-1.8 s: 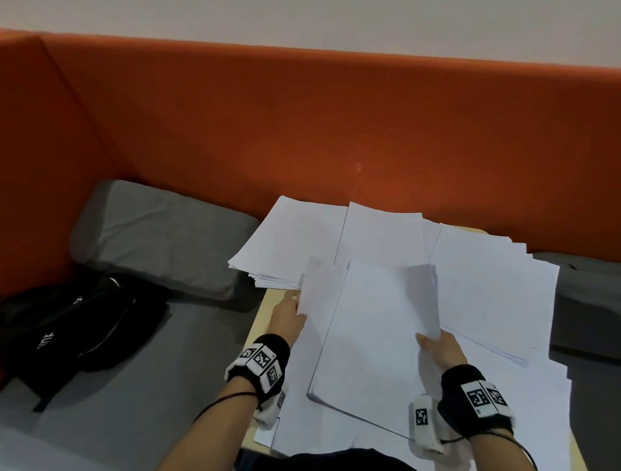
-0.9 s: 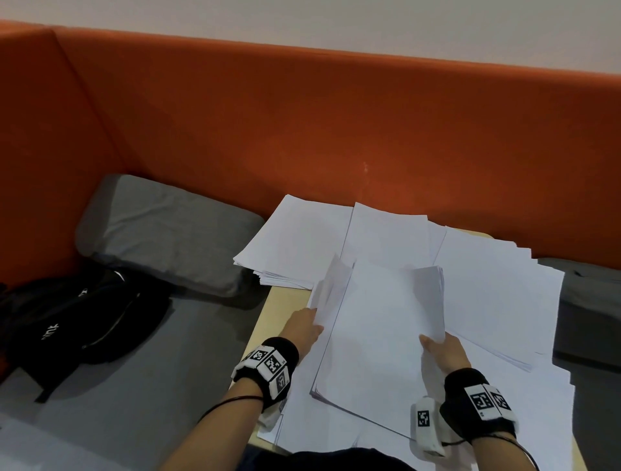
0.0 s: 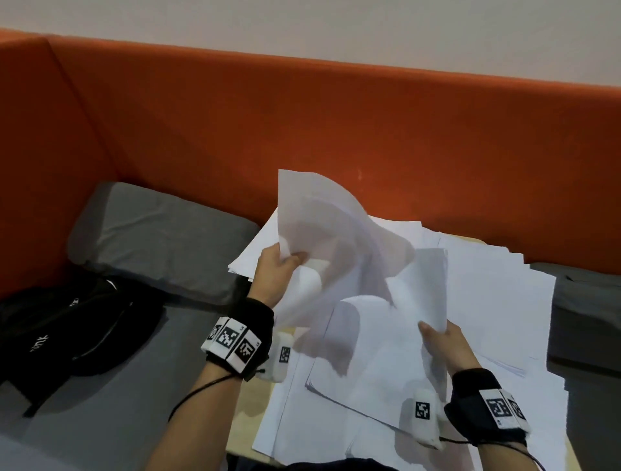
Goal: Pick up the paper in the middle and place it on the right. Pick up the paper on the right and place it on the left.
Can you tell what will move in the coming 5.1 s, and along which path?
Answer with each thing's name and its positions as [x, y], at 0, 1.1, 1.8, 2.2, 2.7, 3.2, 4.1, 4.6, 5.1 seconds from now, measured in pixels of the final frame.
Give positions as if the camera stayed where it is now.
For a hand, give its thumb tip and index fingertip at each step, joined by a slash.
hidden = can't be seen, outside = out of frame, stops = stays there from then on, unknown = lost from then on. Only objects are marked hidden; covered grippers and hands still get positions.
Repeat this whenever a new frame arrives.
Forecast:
stack of white paper: [383, 345] [378, 285] [371, 295] [374, 281] [400, 318] [382, 348] [393, 339] [373, 332] [363, 361]
left hand: [302, 254]/[307, 248] [327, 263]/[324, 249] [331, 255]/[317, 236] [330, 262]/[323, 248] [299, 333]/[303, 328] [310, 329]/[304, 321] [304, 289]/[308, 296] [308, 243]/[310, 249] [334, 321]/[349, 314]
right hand: [426, 325]/[420, 325] [409, 294]/[411, 284] [402, 275]/[416, 266] [396, 284]/[400, 281] [439, 320]/[438, 322] [424, 347]/[426, 350] [436, 344]/[439, 346] [412, 334]/[414, 333] [415, 346]/[414, 340]

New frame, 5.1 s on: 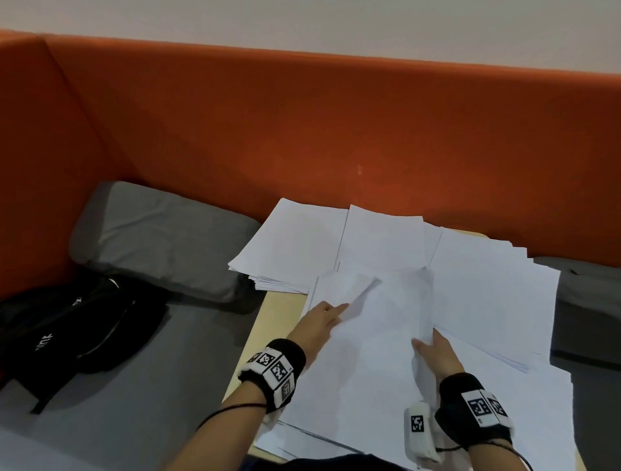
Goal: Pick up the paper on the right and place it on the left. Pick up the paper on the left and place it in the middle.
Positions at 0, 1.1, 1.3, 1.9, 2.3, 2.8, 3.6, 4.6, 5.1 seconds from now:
stack of white paper: [364, 357] [365, 358] [365, 357] [365, 359] [357, 324] [378, 323] [375, 279] [378, 268] [427, 248]
left hand: [334, 318]/[349, 310] [332, 318]/[337, 296] [333, 319]/[338, 295] [331, 326]/[339, 314] [301, 293]/[292, 262] [335, 303]/[314, 273] [339, 246]/[315, 232] [299, 206]/[314, 211] [305, 273]/[305, 270]
right hand: [416, 342]/[416, 336] [415, 341]/[416, 334] [414, 342]/[416, 334] [421, 321]/[422, 328] [438, 307]/[421, 327] [413, 318]/[413, 301] [420, 261]/[426, 266] [411, 277]/[421, 262] [472, 250]/[472, 256]

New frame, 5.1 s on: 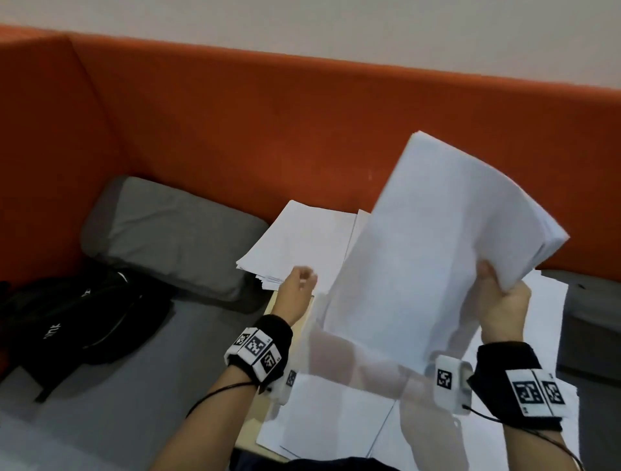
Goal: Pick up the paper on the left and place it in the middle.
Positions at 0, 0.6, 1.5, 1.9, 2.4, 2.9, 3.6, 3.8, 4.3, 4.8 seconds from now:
stack of white paper: [437, 254] [394, 362] [387, 355] [397, 346] [386, 355] [385, 356] [382, 376] [374, 340] [389, 303] [376, 279]
left hand: [313, 274]/[313, 272] [324, 331]/[335, 306] [329, 331]/[330, 330] [295, 303]/[303, 287] [296, 311]/[294, 297] [295, 305]/[294, 277] [312, 230]/[312, 219] [327, 285]/[319, 272] [358, 286]/[346, 267] [343, 255]/[324, 247]
right hand: [482, 259]/[481, 265] [432, 349]/[440, 352] [433, 347]/[437, 345] [447, 338]/[446, 333] [432, 346]/[436, 343] [432, 347]/[436, 344] [428, 352]/[426, 350] [432, 318]/[422, 334] [428, 296]/[431, 281] [395, 297]/[399, 289]

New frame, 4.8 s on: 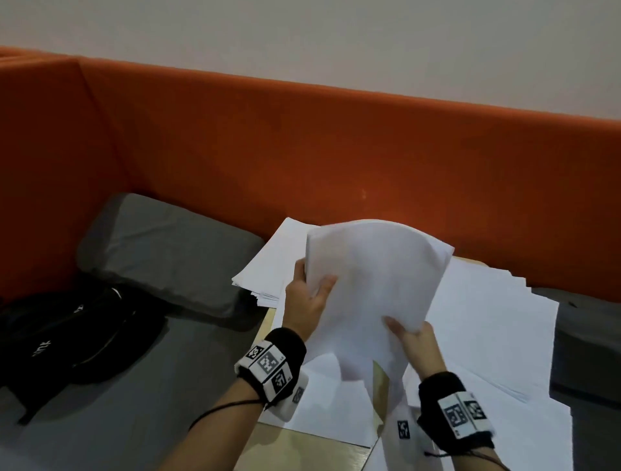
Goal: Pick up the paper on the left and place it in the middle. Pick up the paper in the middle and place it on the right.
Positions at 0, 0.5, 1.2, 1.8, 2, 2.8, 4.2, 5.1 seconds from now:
stack of white paper: [369, 296] [372, 352] [369, 359] [356, 365] [358, 366] [406, 233] [358, 290] [358, 279]
left hand: [336, 272]/[319, 264] [285, 332]/[274, 318] [271, 280]/[286, 259] [309, 338]/[297, 312] [312, 339]/[310, 315] [339, 245]/[340, 235] [329, 303]/[317, 293] [317, 311]/[314, 304]
right hand: [388, 314]/[392, 306] [409, 360]/[414, 359] [409, 368]/[412, 367] [402, 363]/[402, 369] [400, 353]/[402, 362] [421, 267]/[421, 256] [372, 311]/[381, 304] [377, 320]/[383, 316]

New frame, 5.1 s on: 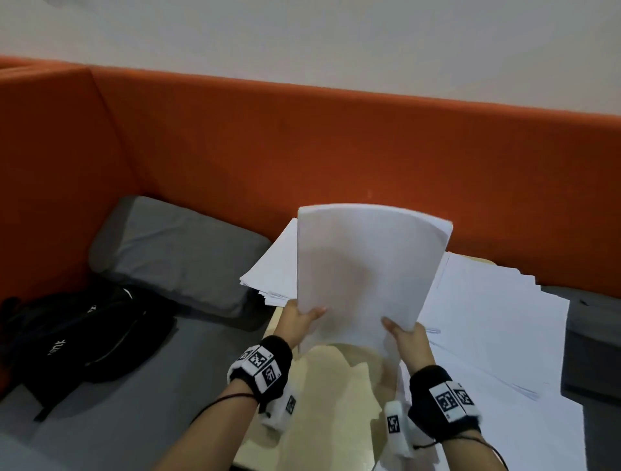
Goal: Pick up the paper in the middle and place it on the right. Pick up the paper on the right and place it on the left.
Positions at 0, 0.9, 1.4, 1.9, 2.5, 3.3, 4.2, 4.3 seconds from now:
stack of white paper: [365, 277] [408, 233] [396, 265] stops
loose pile of white paper: [505, 422] [505, 422] [505, 422] [505, 422] [475, 449] [464, 444] [383, 391] [377, 389]
left hand: [324, 308]/[321, 301] [344, 273]/[342, 256] [343, 303]/[346, 289] [390, 334]/[384, 313] [414, 398]/[402, 352] [426, 376]/[400, 357] [353, 323]/[338, 294] [349, 353]/[336, 321]
right hand: [384, 318]/[390, 313] [431, 296]/[435, 290] [421, 326]/[424, 324] [441, 324]/[449, 319] [504, 425]/[567, 439] [515, 433]/[520, 418] [421, 368]/[448, 355] [409, 378]/[435, 367]

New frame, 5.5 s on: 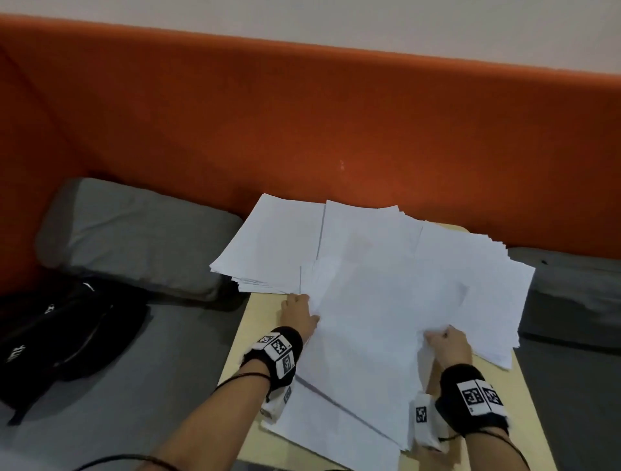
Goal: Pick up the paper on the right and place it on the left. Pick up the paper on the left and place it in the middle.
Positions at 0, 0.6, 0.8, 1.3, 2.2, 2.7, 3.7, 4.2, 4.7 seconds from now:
loose pile of white paper: [364, 354] [361, 357] [367, 359] [369, 353] [389, 284] [359, 350] [365, 318] [351, 339] [350, 339]
left hand: [314, 311]/[306, 295] [322, 291]/[325, 286] [351, 314]/[349, 299] [322, 298]/[312, 281] [336, 285]/[338, 263] [307, 304]/[310, 285] [323, 293]/[318, 287] [315, 300]/[304, 279] [317, 297]/[303, 283]
right hand: [428, 335]/[430, 340] [406, 329]/[431, 325] [406, 335]/[410, 329] [423, 327]/[422, 329] [415, 281]/[420, 279] [402, 336]/[406, 338] [402, 317]/[411, 312] [405, 322]/[400, 306] [401, 321]/[399, 311]

